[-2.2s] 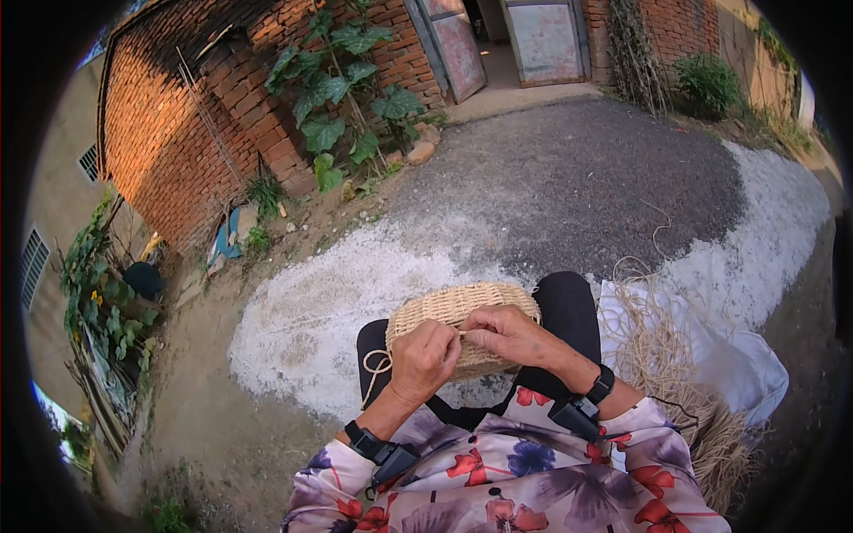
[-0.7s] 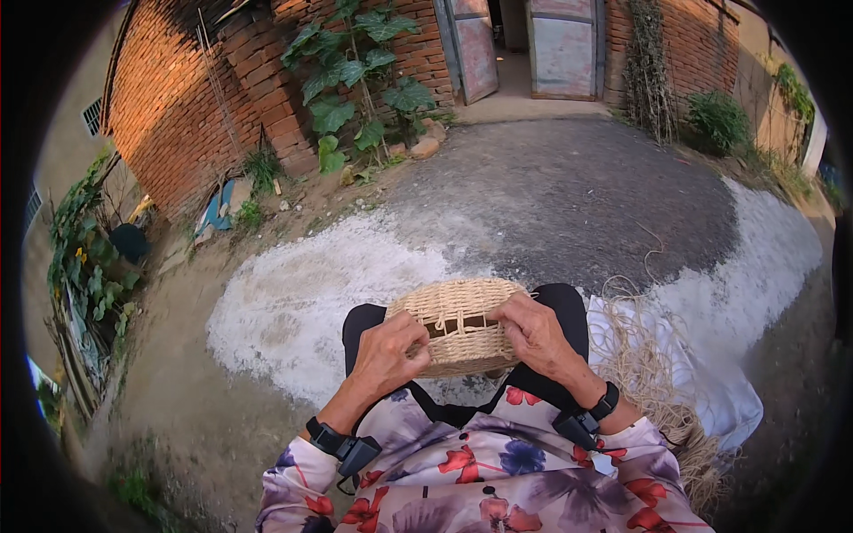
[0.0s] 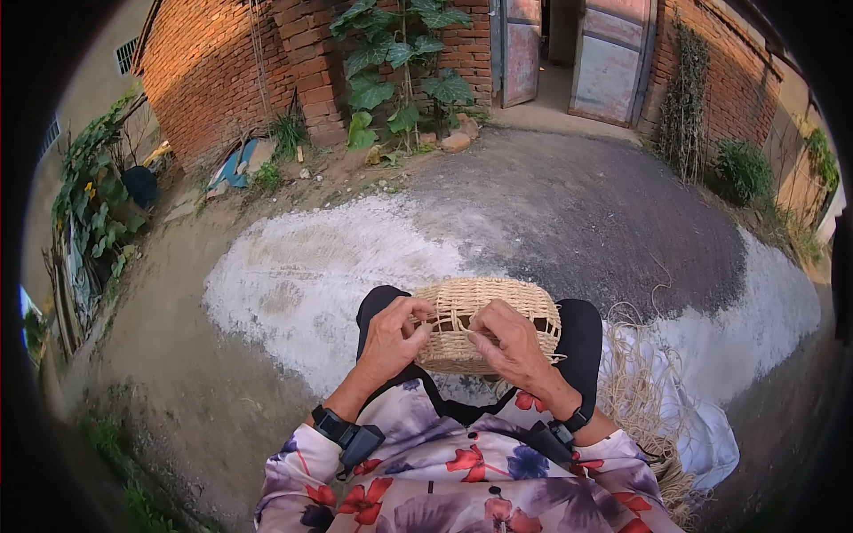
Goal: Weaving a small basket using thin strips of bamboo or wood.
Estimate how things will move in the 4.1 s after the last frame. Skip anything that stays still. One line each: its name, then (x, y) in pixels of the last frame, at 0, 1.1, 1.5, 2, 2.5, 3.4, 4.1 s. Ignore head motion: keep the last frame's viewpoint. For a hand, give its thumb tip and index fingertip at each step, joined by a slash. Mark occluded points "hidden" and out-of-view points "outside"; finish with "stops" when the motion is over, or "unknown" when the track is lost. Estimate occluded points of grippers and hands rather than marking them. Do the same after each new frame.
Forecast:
small woven basket: (482, 324) (473, 324) (460, 333) (464, 328) (475, 332) (474, 333) (482, 333)
long thin weaving strand: (456, 326) (454, 329) (381, 335) (394, 340) (448, 337) (384, 351) (450, 337)
left hand: (431, 332)/(432, 318) (441, 334)/(436, 329) (484, 318)/(479, 318) (506, 331)/(504, 328) (443, 352)/(438, 330) (329, 364)/(327, 376) (439, 336)/(439, 329)
right hand: (476, 338)/(479, 332) (498, 332)/(475, 324) (523, 324)/(511, 320) (537, 332)/(530, 318) (528, 338)/(531, 332) (532, 336)/(530, 333) (545, 336)/(538, 329)

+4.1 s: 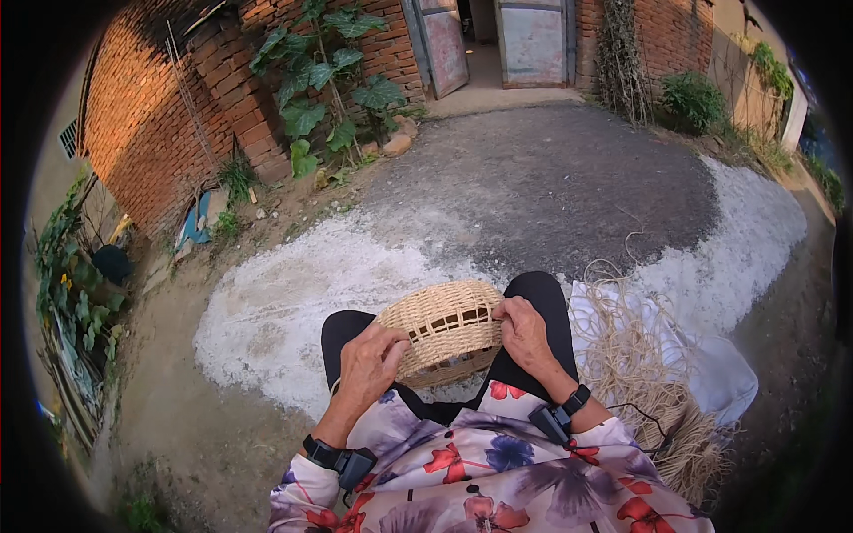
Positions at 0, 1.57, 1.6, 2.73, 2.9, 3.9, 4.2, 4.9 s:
small woven basket: (443, 332) (436, 333) (437, 333) (437, 323) (437, 323) (425, 325) (428, 324) (407, 332)
long thin weaving strand: (413, 342) (341, 380) (342, 380) (401, 378) (417, 389) (445, 418) (447, 415) (422, 380)
left hand: (401, 345)/(400, 338) (404, 355)/(402, 351) (406, 354)/(403, 350) (387, 364)/(398, 332) (395, 325)/(395, 302) (420, 339)/(421, 300) (419, 330)/(408, 291) (379, 336)/(373, 313)
right hand: (511, 318)/(502, 313) (450, 338)/(436, 330) (452, 336)/(437, 329) (412, 384)/(387, 295) (428, 350)/(418, 315) (444, 325)/(446, 323) (441, 326)/(445, 321) (415, 329)/(416, 325)

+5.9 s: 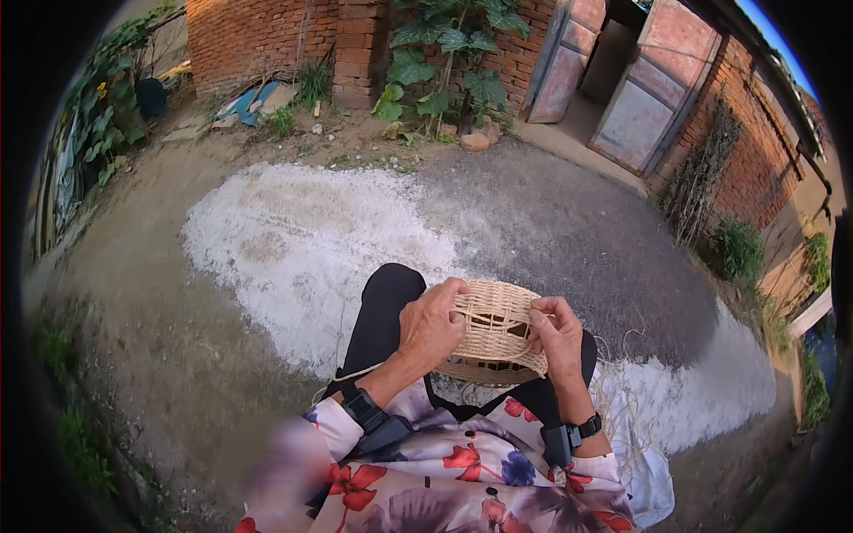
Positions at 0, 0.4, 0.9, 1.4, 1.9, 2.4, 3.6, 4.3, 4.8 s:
long thin weaving strand: (486, 354) (481, 379) (477, 389) (456, 390) (459, 392) (465, 391) (513, 391) (498, 397) (469, 421)
left hand: (452, 318)/(463, 298) (410, 296)/(411, 301) (434, 308)/(439, 296) (443, 299)/(446, 290) (445, 320)/(457, 297) (451, 323)/(455, 287) (423, 280)/(425, 287) (428, 327)/(426, 324) (349, 308)/(352, 291)
right hand: (533, 313)/(533, 308) (536, 344)/(542, 363) (529, 339)/(542, 321) (460, 343)/(465, 317) (485, 326)/(488, 326) (476, 320)/(478, 316) (602, 333)/(583, 331) (613, 338)/(590, 328) (686, 369)/(667, 372)

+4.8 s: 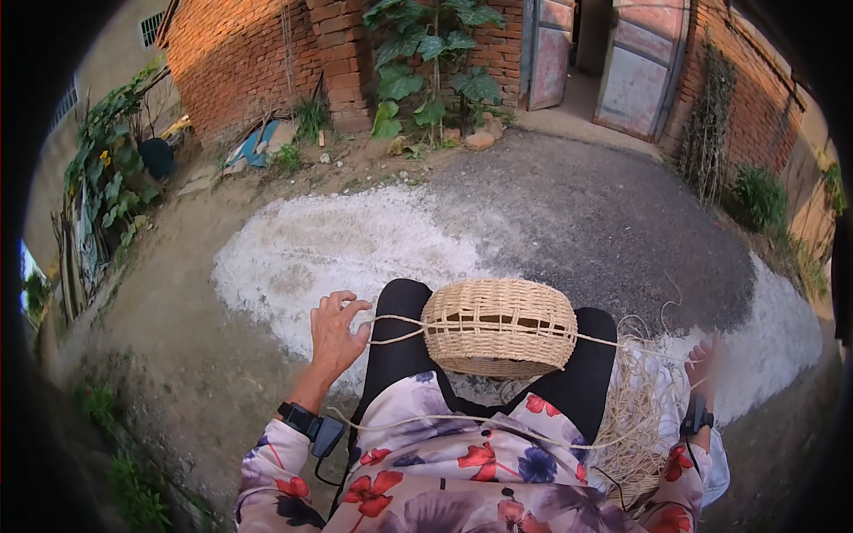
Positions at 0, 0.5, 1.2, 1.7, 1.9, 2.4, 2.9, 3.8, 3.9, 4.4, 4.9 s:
long thin weaving strand: (493, 421) (500, 387) (560, 359) (486, 326) (412, 339) (471, 330) (388, 346) (350, 336) (285, 358) (371, 317) (390, 299)
left hand: (362, 327)/(362, 311) (328, 318)/(326, 318) (433, 334)/(432, 329) (271, 319)/(269, 326) (226, 349)/(224, 351) (433, 342)/(434, 339) (260, 362)/(261, 351) (292, 340)/(288, 339) (241, 375)/(233, 368) (428, 338)/(423, 323) (430, 347)/(423, 344)
right hand: (718, 335)/(699, 341) (645, 364)/(643, 369) (588, 316)/(611, 298) (707, 324)/(716, 324) (708, 347)/(720, 345) (606, 338)/(606, 341) (606, 342)/(608, 344) (608, 343)/(609, 347) (607, 340)/(608, 345) (536, 337)/(527, 321) (495, 345)/(491, 335)

